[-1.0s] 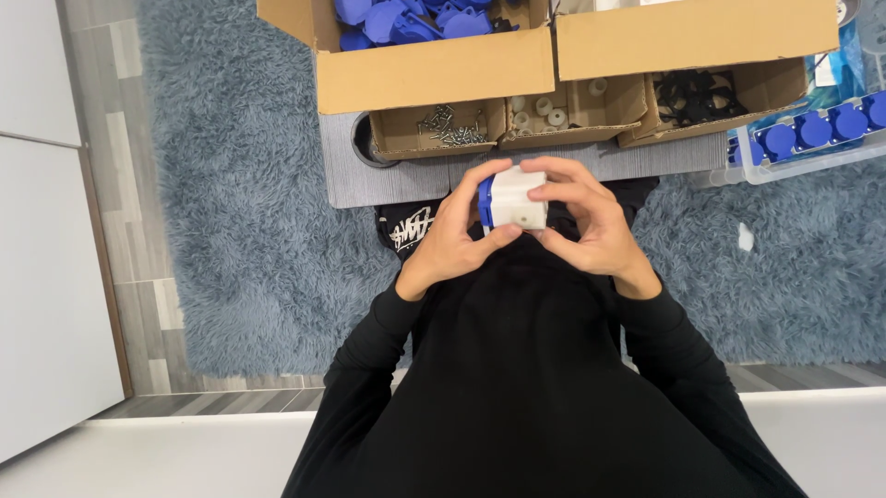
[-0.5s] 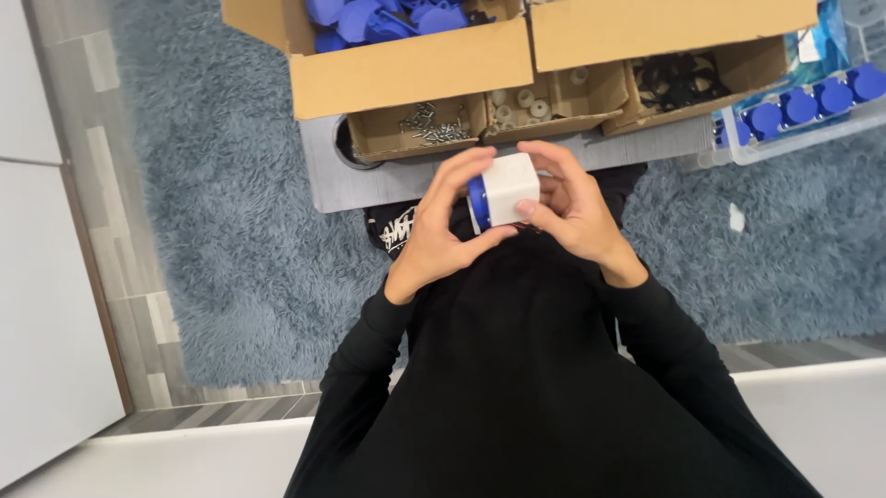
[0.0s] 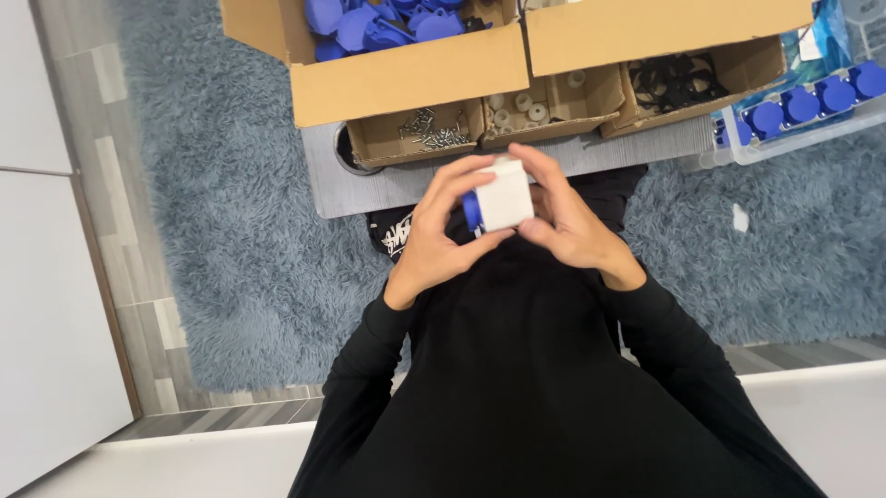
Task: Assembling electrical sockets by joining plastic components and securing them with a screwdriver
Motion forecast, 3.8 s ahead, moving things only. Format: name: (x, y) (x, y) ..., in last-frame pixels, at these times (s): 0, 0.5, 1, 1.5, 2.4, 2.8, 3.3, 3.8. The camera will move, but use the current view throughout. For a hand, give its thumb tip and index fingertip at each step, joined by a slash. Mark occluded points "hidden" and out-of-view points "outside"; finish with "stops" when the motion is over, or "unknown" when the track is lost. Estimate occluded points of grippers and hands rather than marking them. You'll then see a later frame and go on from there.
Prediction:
white socket with blue cap: (500, 196) (497, 196) (512, 195) (535, 196) (516, 190) (506, 196) stops
left hand: (512, 233)/(494, 175) (503, 227)/(482, 159) (503, 225)/(504, 183) (512, 220)/(506, 169) (520, 227)/(499, 159) (495, 216)/(482, 156) (511, 234)/(484, 151) (511, 237)/(496, 176)
right hand: (520, 221)/(515, 147) (513, 225)/(507, 197) (518, 220)/(524, 151) (516, 239)/(541, 168) (526, 201)/(525, 147) (510, 224)/(516, 168) (517, 217)/(518, 162) (526, 218)/(518, 158)

